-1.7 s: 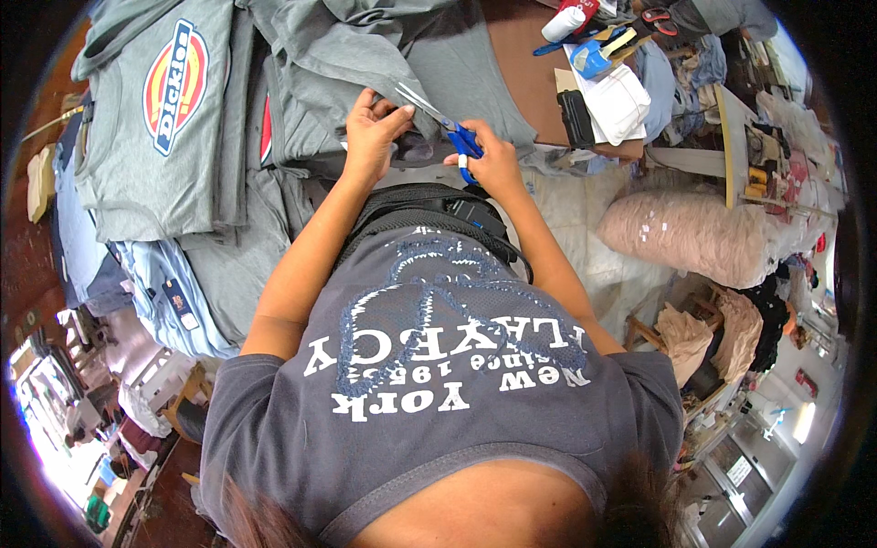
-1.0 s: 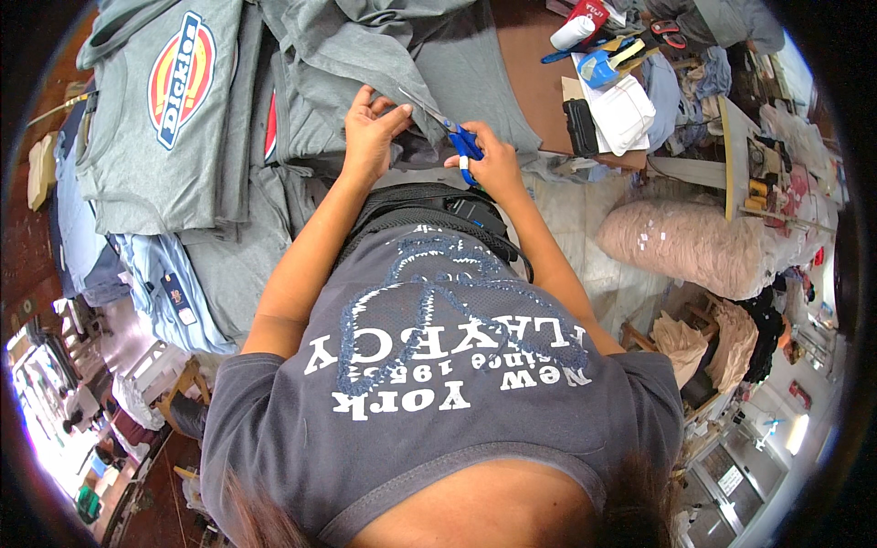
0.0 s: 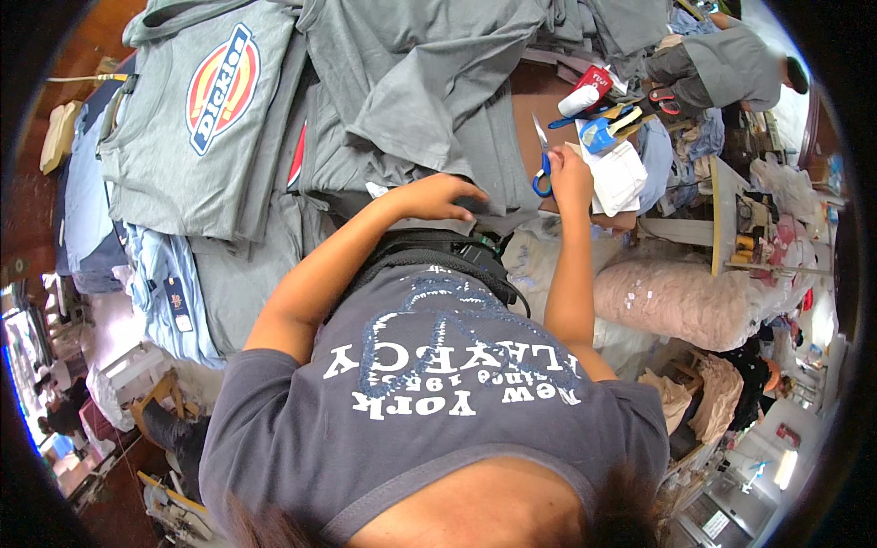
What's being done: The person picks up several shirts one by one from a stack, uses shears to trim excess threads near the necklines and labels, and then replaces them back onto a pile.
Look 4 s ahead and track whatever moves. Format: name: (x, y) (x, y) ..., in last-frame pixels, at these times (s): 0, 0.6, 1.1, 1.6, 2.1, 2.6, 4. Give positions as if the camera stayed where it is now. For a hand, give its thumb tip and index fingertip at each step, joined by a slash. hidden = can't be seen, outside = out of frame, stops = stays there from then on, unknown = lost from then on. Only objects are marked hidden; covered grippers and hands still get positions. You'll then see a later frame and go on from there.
gray Dickies tank top: (418, 85) (448, 84) (426, 57) (410, 101) (418, 149) (429, 99) (427, 111)
left hand: (470, 216)/(486, 195) (437, 156)/(431, 131) (461, 124)/(455, 94) (409, 123)/(411, 110) (380, 122)/(383, 116) (304, 42)/(331, 52) (285, 2)/outside
right hand: (552, 156)/(560, 153) (628, 164)/(635, 158) (435, 113)/(442, 88) (447, 149)/(443, 130) (576, 131)/(547, 103) (595, 60)/(554, 42) (575, 38)/(572, 31)

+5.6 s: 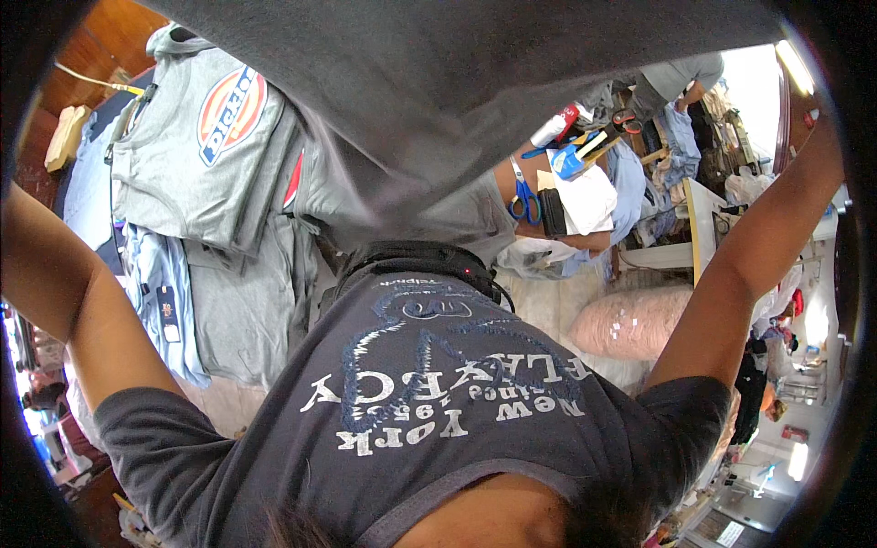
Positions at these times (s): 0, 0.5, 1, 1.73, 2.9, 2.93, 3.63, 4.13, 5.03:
gray Dickies tank top: hidden hidden (408, 140) (398, 183) (403, 187) (403, 186) (407, 184) (406, 186) (410, 178)

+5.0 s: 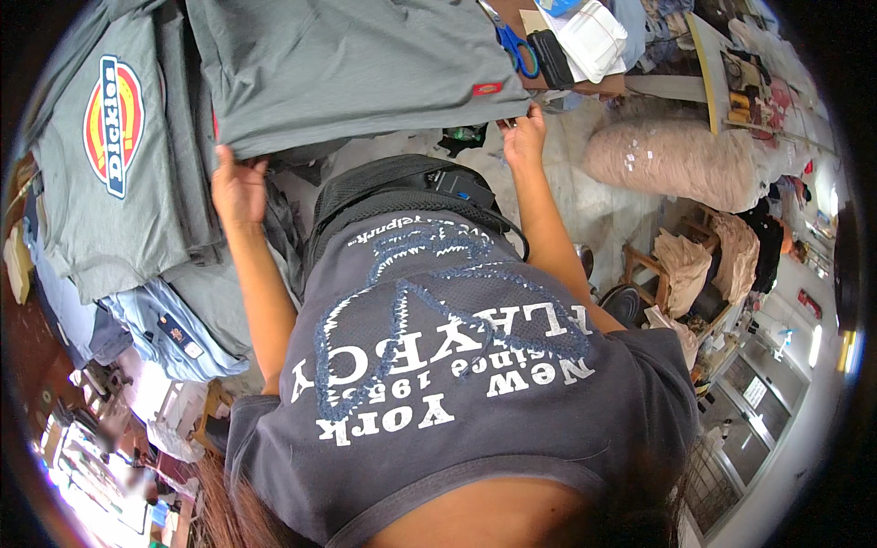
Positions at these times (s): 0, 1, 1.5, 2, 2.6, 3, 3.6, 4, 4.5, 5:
gray Dickies tank top: (354, 62) (367, 99) (364, 48) (357, 88) (374, 77) (382, 151) (363, 133) (362, 133) (349, 108) (351, 82)
left hand: (222, 147)/(239, 133) (189, 331)/(205, 349) (270, 48)/(260, 33) (225, 167)/(220, 156) (291, 103)/(329, 121) (172, 263)/(204, 206) (243, 161)/(242, 140) (253, 159)/(248, 139) (163, 153)/(179, 127) (206, 68)/(234, 63)
right hand: (511, 108)/(523, 98) (631, 151)/(620, 139) (451, 1)/outside (497, 64)/(506, 56) (464, 23)/(431, 43) (624, 123)/(585, 94) (519, 90)/(494, 84) (528, 87)/(491, 94) outside outside

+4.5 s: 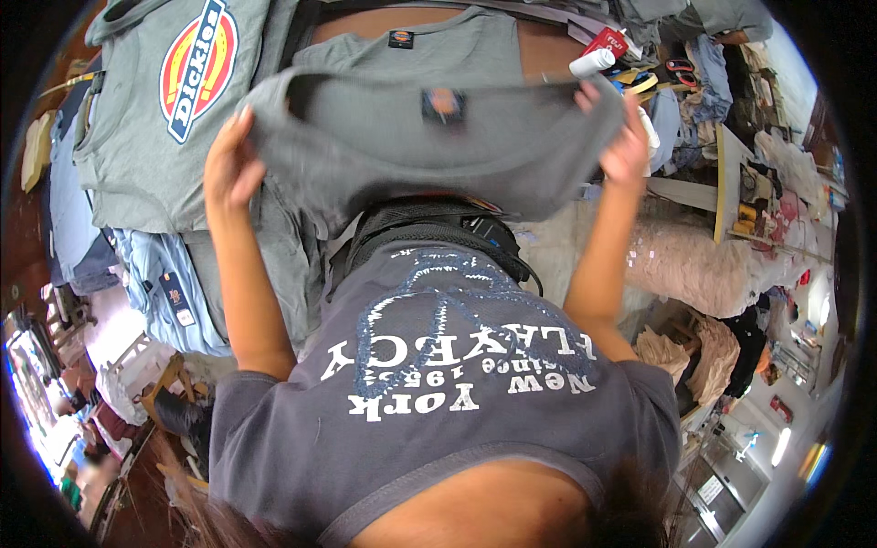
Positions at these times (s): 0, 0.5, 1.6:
gray Dickies tank top: (425, 151) (417, 125) (442, 127)
left hand: (240, 121)/(262, 104) (295, 59)/(319, 66) (246, 72)/(271, 66)
right hand: (639, 101)/(601, 86) (543, 37)/(495, 51) (632, 72)/(590, 51)

